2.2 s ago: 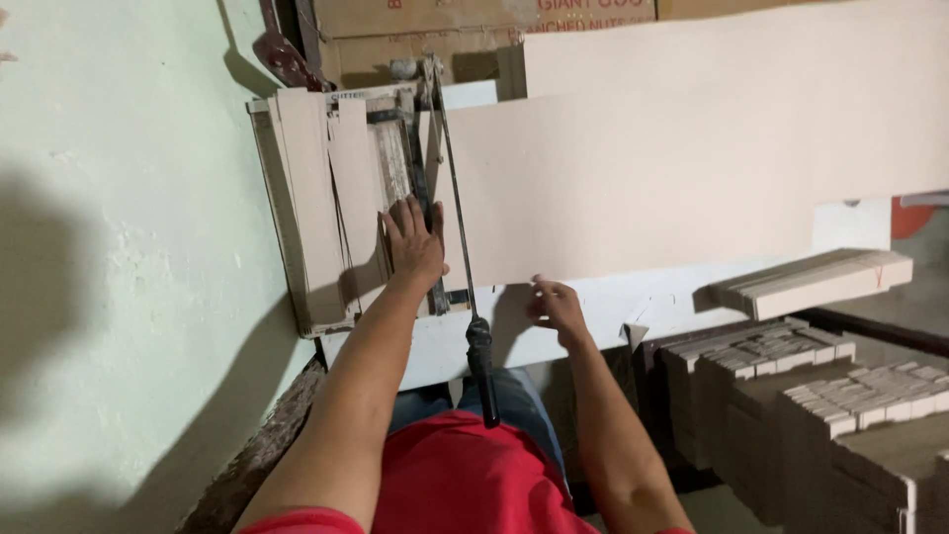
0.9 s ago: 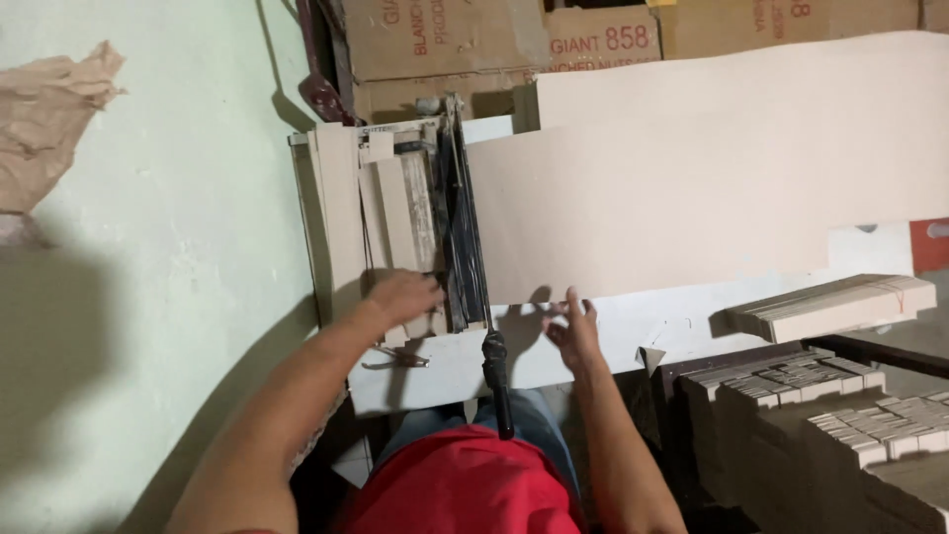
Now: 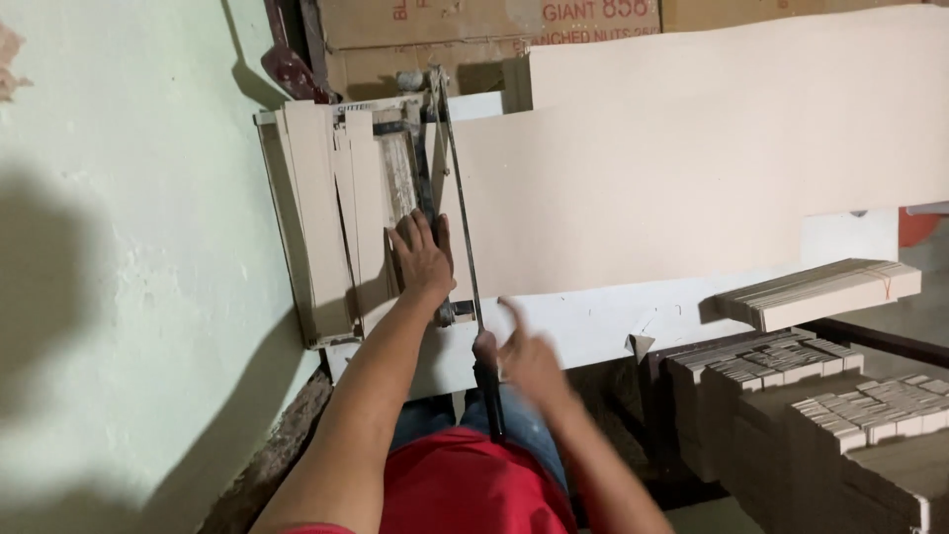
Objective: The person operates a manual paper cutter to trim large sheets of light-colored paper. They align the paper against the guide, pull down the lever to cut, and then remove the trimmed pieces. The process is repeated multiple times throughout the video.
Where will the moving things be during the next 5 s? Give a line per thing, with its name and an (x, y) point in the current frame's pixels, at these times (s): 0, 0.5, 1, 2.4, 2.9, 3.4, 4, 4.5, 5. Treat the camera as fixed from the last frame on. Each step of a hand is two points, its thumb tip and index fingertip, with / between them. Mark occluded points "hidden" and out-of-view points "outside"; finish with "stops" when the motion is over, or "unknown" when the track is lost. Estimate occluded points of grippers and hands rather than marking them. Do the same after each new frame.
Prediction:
large beige paper sheet: (623, 196) (631, 196) (640, 200) (617, 197) (620, 199) (592, 201) (602, 205) (602, 205) (595, 224)
beige paper strip: hidden (447, 198) (373, 216) (368, 200) hidden hidden hidden hidden hidden
beige paper strip: hidden hidden hidden (444, 202) (373, 222) (366, 207) (366, 207) (366, 207) hidden
beige paper strip: hidden hidden hidden hidden hidden hidden (444, 208) (443, 223) (369, 214)
left hand: (451, 283)/(432, 225) (455, 282)/(448, 221) (409, 298)/(409, 291) (453, 276)/(444, 221) (416, 291)/(416, 293) (457, 277)/(444, 220) (452, 281)/(442, 217) (447, 258)/(457, 255) (408, 285)/(409, 269)
right hand: (482, 332)/(499, 305) (469, 368)/(492, 321) (578, 278)/(574, 291) (472, 373)/(495, 323) (573, 276)/(589, 286) (543, 289)/(540, 293) (479, 370)/(489, 322) (523, 324)/(526, 318) (567, 300)/(567, 304)

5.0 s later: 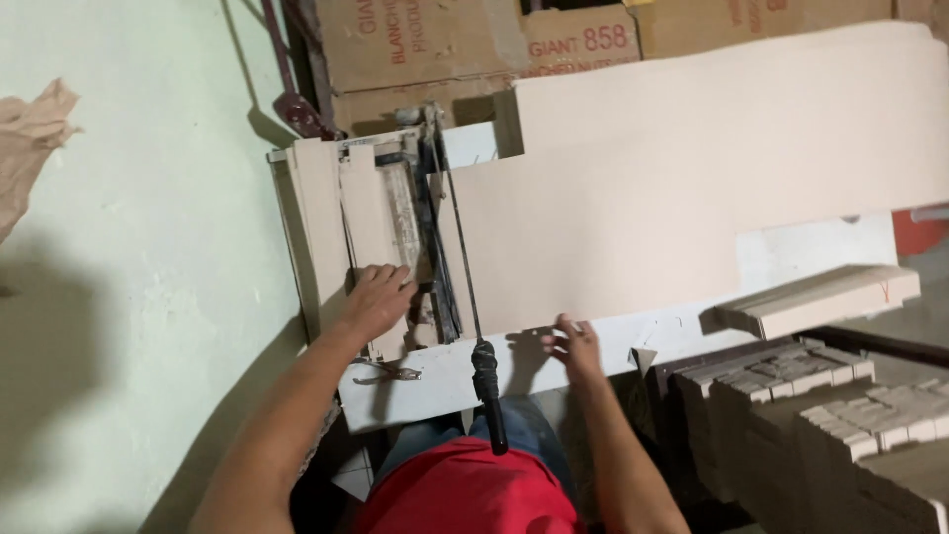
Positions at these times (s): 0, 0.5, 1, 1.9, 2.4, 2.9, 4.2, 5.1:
large beige paper sheet: (586, 237) (577, 211) (583, 216) (591, 213) (707, 302) (721, 244) (623, 246) (570, 216)
beige paper strip: hidden hidden (444, 227) (378, 245) (369, 243) stops
left hand: (409, 302)/(410, 287) (469, 293)/(434, 231) (453, 297)/(440, 236) (432, 322)/(422, 317) (411, 349)/(416, 328) (397, 390)/(395, 378) (397, 437)/(389, 423) (446, 348)/(445, 333)
right hand: (563, 311)/(564, 315) (515, 309)/(518, 318) (479, 371)/(492, 332) (574, 295)/(597, 299) (742, 384)/(745, 376) (904, 231)/(892, 247) (588, 317)/(594, 324) (518, 305)/(523, 308)

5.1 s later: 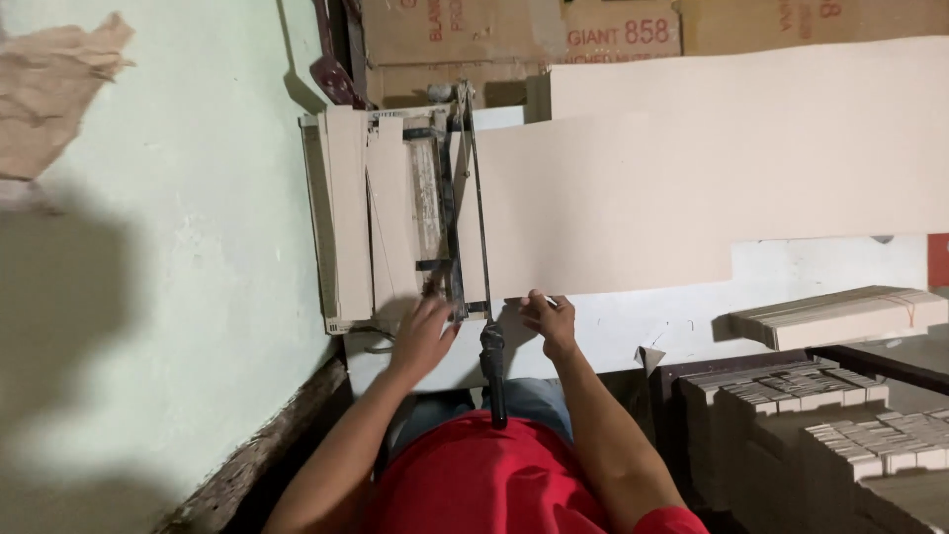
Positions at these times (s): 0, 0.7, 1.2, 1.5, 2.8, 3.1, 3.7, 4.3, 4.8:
beige paper strip: hidden hidden (465, 205) (464, 212) (380, 236) (380, 236) (380, 236) hidden hidden
beige paper strip: hidden hidden hidden hidden hidden (463, 208) (466, 211) (386, 231) (390, 209)
left hand: (457, 322)/(457, 307) (463, 268)/(456, 216) (463, 269)/(459, 209) (470, 243)/(474, 252) (461, 274)/(459, 220) (457, 276)/(462, 220) (460, 266)/(461, 224) (415, 304)/(416, 289) (416, 268)/(409, 240)
right hand: (531, 289)/(536, 293) (507, 314)/(515, 296) (475, 357)/(499, 318) (484, 335)/(507, 311) (494, 318)/(509, 299) (480, 361)/(496, 317) (477, 362)/(498, 317) (542, 309)/(548, 311) (581, 289)/(581, 302)

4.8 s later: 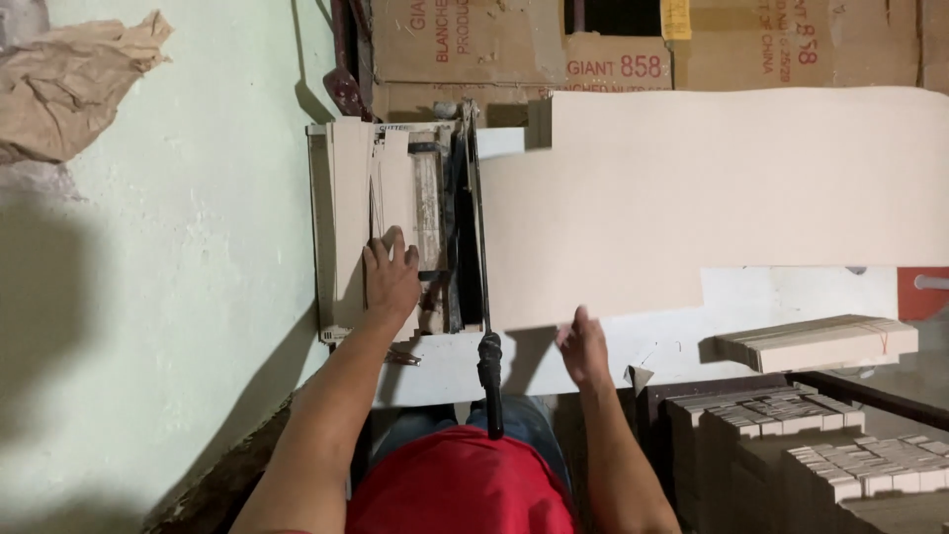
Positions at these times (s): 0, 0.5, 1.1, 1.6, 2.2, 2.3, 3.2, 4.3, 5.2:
large beige paper sheet: (593, 234) (572, 223) (580, 223) (580, 223) (586, 242) (579, 251) (568, 225) (555, 225) (563, 225)
beige paper strip: hidden hidden (466, 221) (468, 229) (396, 229) (399, 226) (396, 218) hidden hidden
beige paper strip: hidden hidden hidden hidden hidden hidden (467, 224) (390, 221) (389, 227)
left hand: (418, 278)/(413, 250) (473, 282)/(470, 232) (462, 289)/(465, 231) (481, 289)/(479, 282) (425, 299)/(428, 287) (436, 294)/(440, 277) (467, 295)/(465, 235) (456, 284)/(461, 251) (468, 287)/(467, 227)
right hand: (579, 306)/(579, 319) (547, 301)/(542, 306) (477, 371)/(496, 328) (492, 356)/(508, 327) (582, 304)/(583, 319) (564, 315)/(563, 325) (481, 366)/(496, 328) (547, 302)/(544, 309) (480, 365)/(500, 329)

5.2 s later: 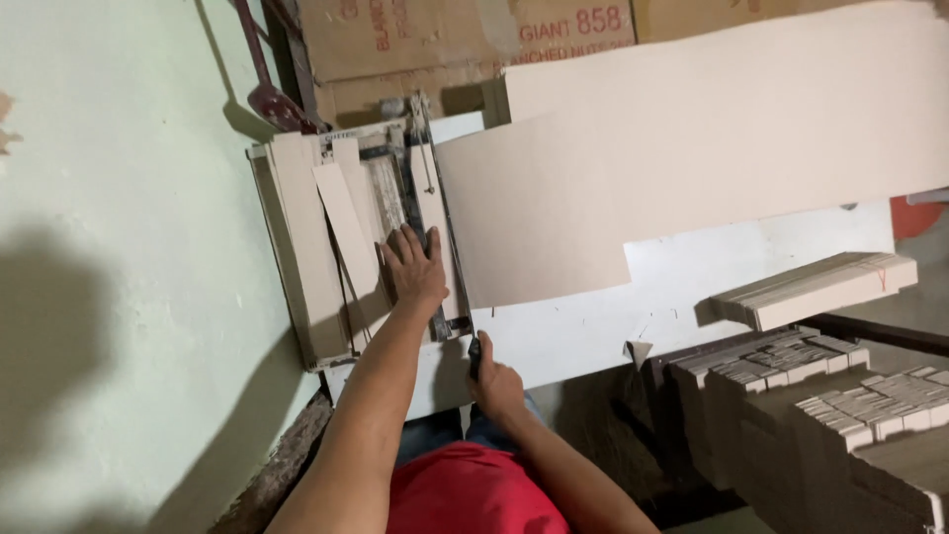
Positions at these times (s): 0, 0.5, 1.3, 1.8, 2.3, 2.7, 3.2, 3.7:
large beige paper sheet: (534, 211) (534, 211) (517, 236) (513, 207) (515, 209) (521, 201) (524, 227) (498, 208)
beige paper strip: (434, 220) (369, 247) (360, 229) (356, 227) (356, 227) (356, 227) hidden hidden
beige paper strip: hidden hidden hidden hidden hidden (436, 215) (347, 243) (344, 241)
left hand: (446, 292)/(433, 230) (427, 315)/(422, 318) (382, 280)/(379, 251) (447, 281)/(429, 229) (441, 288)/(427, 230) (435, 279)/(457, 250) (391, 307)/(393, 291) (449, 296)/(430, 231)
right hand: (470, 373)/(485, 332) (525, 325)/(526, 325) (531, 316)/(533, 325) (517, 290)/(512, 304) (463, 381)/(477, 334) (463, 373)/(485, 330) (555, 291)/(557, 303) (518, 286)/(516, 302)

